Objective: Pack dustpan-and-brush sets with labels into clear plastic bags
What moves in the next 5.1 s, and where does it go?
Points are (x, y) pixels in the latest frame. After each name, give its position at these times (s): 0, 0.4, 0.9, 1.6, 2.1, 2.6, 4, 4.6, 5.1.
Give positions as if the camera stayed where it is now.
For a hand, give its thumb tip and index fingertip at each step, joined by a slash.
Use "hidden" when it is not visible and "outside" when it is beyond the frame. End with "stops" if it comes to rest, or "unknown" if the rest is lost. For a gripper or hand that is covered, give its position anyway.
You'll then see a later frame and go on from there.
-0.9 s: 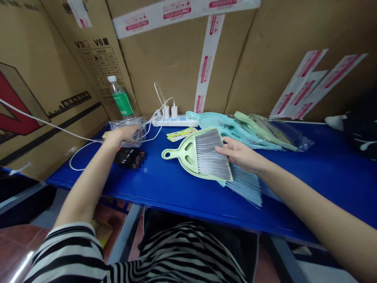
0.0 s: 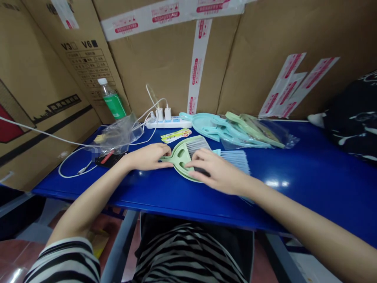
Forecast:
green dustpan: (188, 157) (195, 151) (179, 128) (172, 128) (179, 128) (206, 124) stops
green brush with grey bristles: (193, 153) (200, 154) (222, 139) (231, 168) (231, 168) (231, 168) (231, 168) (237, 165) (244, 165)
bagged green dustpan-and-brush set: (259, 130) (259, 130) (259, 130) (259, 130) (259, 130) (259, 130) hidden (262, 128) (252, 125)
bagged blue dustpan-and-brush set: (239, 135) (239, 135) (239, 135) (239, 135) (237, 133) (245, 125) (244, 132) stops
left hand: (175, 167)/(168, 161) (176, 163)/(175, 158) (158, 137)/(157, 132) (152, 132)/(152, 127) (157, 130)/(159, 124) (186, 117)/(186, 115) (205, 158)/(211, 154) (205, 158)/(211, 153) (208, 153)/(207, 136)
right hand: (190, 171)/(186, 169) (188, 174)/(193, 173) (210, 149)/(214, 156) (222, 136)/(224, 131) (223, 137)/(223, 128) (232, 130)/(229, 127) unknown

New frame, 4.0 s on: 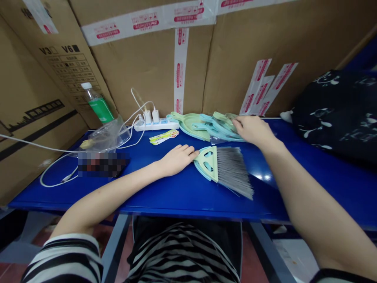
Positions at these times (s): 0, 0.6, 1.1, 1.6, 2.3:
bagged green dustpan-and-brush set: hidden (238, 127) (229, 124) (186, 146) (160, 138)
left hand: (191, 158)/(197, 153) (191, 157)/(197, 153) (192, 152)/(191, 136) (167, 164)/(169, 141) (141, 141)/(144, 132)

